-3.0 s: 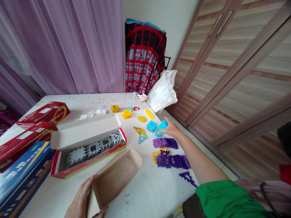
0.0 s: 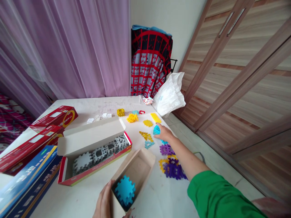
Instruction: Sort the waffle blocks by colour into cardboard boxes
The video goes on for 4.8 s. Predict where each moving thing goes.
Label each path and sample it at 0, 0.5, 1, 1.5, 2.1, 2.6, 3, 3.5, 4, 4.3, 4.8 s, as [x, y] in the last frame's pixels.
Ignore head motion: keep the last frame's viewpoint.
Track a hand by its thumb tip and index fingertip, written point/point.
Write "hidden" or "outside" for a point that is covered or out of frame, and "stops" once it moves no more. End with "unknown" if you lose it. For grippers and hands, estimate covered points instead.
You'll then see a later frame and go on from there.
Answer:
small white cardboard box: [132, 179] [132, 180] [130, 184] [127, 186] [129, 184] [131, 183] [131, 183] [129, 185] [131, 184] [131, 183] [133, 179]
stack of turquoise waffle blocks: [157, 130] [159, 126] [137, 163] [138, 161] [137, 169] stops
turquoise square frame block: [164, 142] [164, 142] [164, 142] [164, 142] [164, 142] [164, 142] [162, 136] [130, 173] [137, 169] stops
left hand: [121, 205]/[109, 182] [123, 204]/[109, 183] [125, 200]/[112, 180] [127, 200]/[111, 181] [126, 200]/[111, 182] [124, 201]/[110, 180] [125, 203]/[112, 182] stops
right hand: [155, 137]/[156, 124] [155, 131]/[158, 120] [135, 183]/[134, 155] [135, 177]/[137, 148] [142, 174]/[134, 164] [164, 139]/[164, 134] [162, 139]/[163, 134] [130, 185]/[127, 166] [140, 170]/[140, 159] [145, 167]/[141, 164] [150, 149]/[146, 144]

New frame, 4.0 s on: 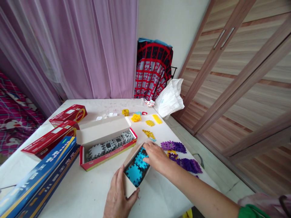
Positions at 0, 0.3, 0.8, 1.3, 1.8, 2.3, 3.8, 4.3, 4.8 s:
small white cardboard box: [137, 169] [137, 168] [139, 166] [139, 166] [138, 169] [138, 167] hidden [136, 150] [134, 159]
pale teal triangular block: [153, 140] [153, 140] [151, 141] [154, 134] [142, 153] hidden hidden hidden hidden
pale teal square waffle block: [139, 113] [139, 113] [139, 113] [139, 113] [139, 113] [139, 113] [139, 113] [138, 113] [142, 108]
right hand: [145, 158]/[144, 150] [149, 155]/[146, 153] [152, 144]/[149, 140] [157, 138]/[156, 137] [145, 159]/[146, 159] [145, 161]/[145, 160] [146, 115]/[142, 115] [140, 115]/[137, 112] [143, 111]/[141, 109]

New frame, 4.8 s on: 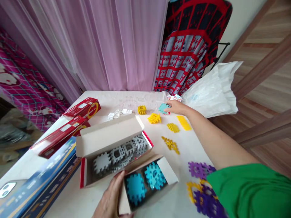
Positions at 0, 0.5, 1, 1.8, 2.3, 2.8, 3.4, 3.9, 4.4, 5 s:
small white cardboard box: [146, 183] [144, 188] [141, 190] [145, 188] [142, 190] [141, 191] [144, 189] [145, 192] [158, 189] [162, 193]
pale teal square waffle block: [163, 108] [140, 186] [140, 194] [142, 194] [140, 189] [142, 186] [155, 192] stops
left hand: [125, 207]/[119, 176] [127, 205]/[120, 175] [129, 205]/[120, 176] [130, 205]/[122, 175] [130, 205]/[121, 175] [130, 207]/[122, 176] [131, 212]/[116, 177] [122, 211]/[110, 178] [129, 192]/[134, 173] [145, 193]/[138, 170]
right hand: [163, 113]/[161, 110] [143, 197]/[132, 182] [146, 199]/[138, 189] [160, 186]/[153, 167] [143, 209]/[138, 192] [148, 197]/[140, 185] [166, 175]/[161, 159] [173, 183]/[165, 167] [180, 183]/[174, 175] [182, 191]/[173, 173]

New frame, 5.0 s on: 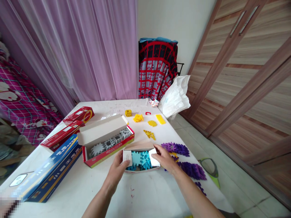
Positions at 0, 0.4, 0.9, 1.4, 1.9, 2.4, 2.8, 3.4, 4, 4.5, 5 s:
small white cardboard box: [141, 160] [144, 161] [145, 159] [144, 160] [145, 161] [146, 161] [146, 162] [145, 158] stops
long red and green box of grey blocks: [108, 145] [108, 145] [108, 145] [107, 142] [108, 141] [122, 134] [123, 134] [123, 136] [130, 130] [131, 132] [127, 131]
left hand: [129, 158]/[126, 150] [134, 159]/[133, 147] [137, 157]/[134, 146] [116, 149]/[115, 143] [108, 151]/[109, 155] [118, 144]/[119, 145] [116, 142]/[115, 138] [107, 144]/[98, 137] [119, 137]/[115, 130] [96, 148]/[92, 137] [89, 148]/[87, 138]
right hand: [152, 155]/[149, 147] [156, 156]/[154, 146] [155, 152]/[155, 143] [156, 148]/[155, 150] [157, 150]/[157, 154] [158, 151]/[155, 152] [157, 151]/[158, 156] [152, 130]/[150, 130] [147, 132]/[148, 133] [149, 131]/[149, 133] [147, 129]/[146, 131]

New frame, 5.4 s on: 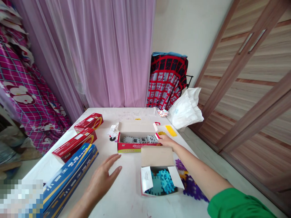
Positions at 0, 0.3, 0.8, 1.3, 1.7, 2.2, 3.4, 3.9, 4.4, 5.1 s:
small white cardboard box: [160, 177] [162, 176] [160, 181] [162, 178] [184, 145] [180, 142] [184, 141] stops
long red and green box of grey blocks: [138, 140] [138, 143] [138, 143] [138, 143] [138, 142] [140, 150] [140, 156] [145, 158] stops
left hand: [121, 165]/[121, 155] [154, 181]/[152, 160] [148, 172]/[147, 167] [144, 160]/[143, 160] [130, 152]/[131, 153] [130, 161]/[131, 163] [110, 142]/[116, 142] [116, 145]/[127, 144] [118, 147]/[120, 146] [120, 147]/[121, 148]
right hand: [156, 141]/[158, 143] [163, 136]/[161, 139] [170, 172]/[163, 164] [171, 164]/[170, 169] [192, 141]/[189, 143] [187, 140]/[187, 143] [161, 134]/[156, 137] [173, 137]/[161, 139] [169, 142]/[165, 144] [168, 142]/[165, 143]

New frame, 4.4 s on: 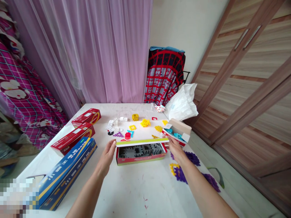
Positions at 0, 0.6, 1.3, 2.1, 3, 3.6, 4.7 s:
left hand: [116, 140]/[118, 139] [118, 140]/[119, 141] [118, 132]/[119, 137] [120, 136]/[119, 141] [120, 147]/[119, 142] [121, 150]/[120, 143] [130, 157]/[133, 145]

